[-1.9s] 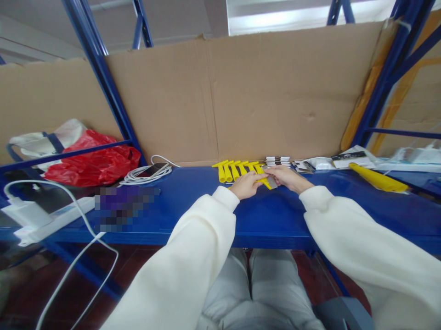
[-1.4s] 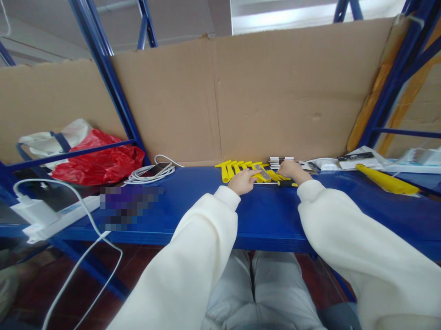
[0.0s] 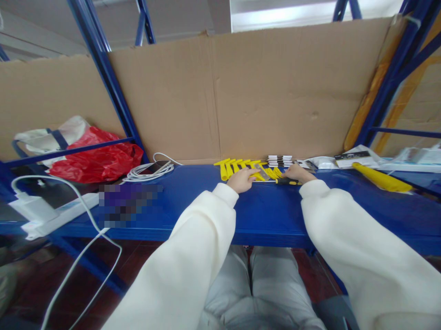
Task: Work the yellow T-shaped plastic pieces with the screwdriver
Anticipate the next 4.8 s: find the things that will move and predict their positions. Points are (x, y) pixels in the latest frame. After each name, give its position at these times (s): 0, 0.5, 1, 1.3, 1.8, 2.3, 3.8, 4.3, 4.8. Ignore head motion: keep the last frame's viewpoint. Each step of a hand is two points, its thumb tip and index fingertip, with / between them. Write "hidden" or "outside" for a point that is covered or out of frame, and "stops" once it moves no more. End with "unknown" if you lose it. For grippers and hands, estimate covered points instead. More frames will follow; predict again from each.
yellow plastic cover plate: hidden (281, 163) (288, 165) (278, 163) (267, 166) (260, 171) (261, 172) (264, 179) (264, 179)
left hand: (253, 177)/(259, 170) (253, 177)/(259, 171) (254, 177)/(259, 171) (254, 178)/(260, 171) (255, 179)/(255, 163) (254, 178)/(254, 162) (255, 178)/(260, 173) (257, 182)/(262, 178) (257, 182)/(261, 179)
right hand: (281, 175)/(283, 178) (289, 160)/(290, 162) (287, 154)/(284, 152) (274, 161)/(272, 153) (260, 163)/(266, 163) (255, 170)/(261, 170) (291, 169)/(289, 170) (285, 173)/(287, 173) (285, 175)/(287, 176)

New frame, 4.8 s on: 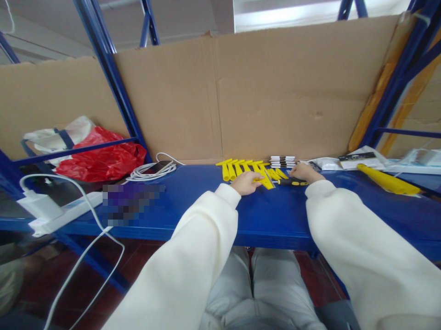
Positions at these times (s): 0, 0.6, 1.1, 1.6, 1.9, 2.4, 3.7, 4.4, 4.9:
right hand: (288, 176)/(289, 177) (283, 168)/(283, 170) (266, 173)/(266, 175) (265, 174)/(266, 174) (264, 173)/(267, 169) (266, 171)/(270, 169) (259, 166)/(267, 169) unknown

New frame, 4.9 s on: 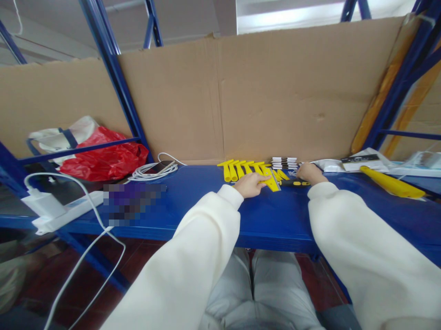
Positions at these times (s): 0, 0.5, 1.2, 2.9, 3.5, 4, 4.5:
yellow T-shaped plastic scraper handle: (267, 182) (268, 183) (268, 182) (263, 176) (246, 183) stops
yellow plastic cover plate: (271, 181) (272, 181) (272, 181) (270, 174) (255, 167) (256, 166) (252, 163)
left hand: (265, 184)/(271, 179) (265, 185)/(271, 179) (264, 185)/(270, 179) (261, 178)/(268, 171) (256, 174)/(257, 169) (257, 173)/(257, 167) (253, 169)/(251, 165)

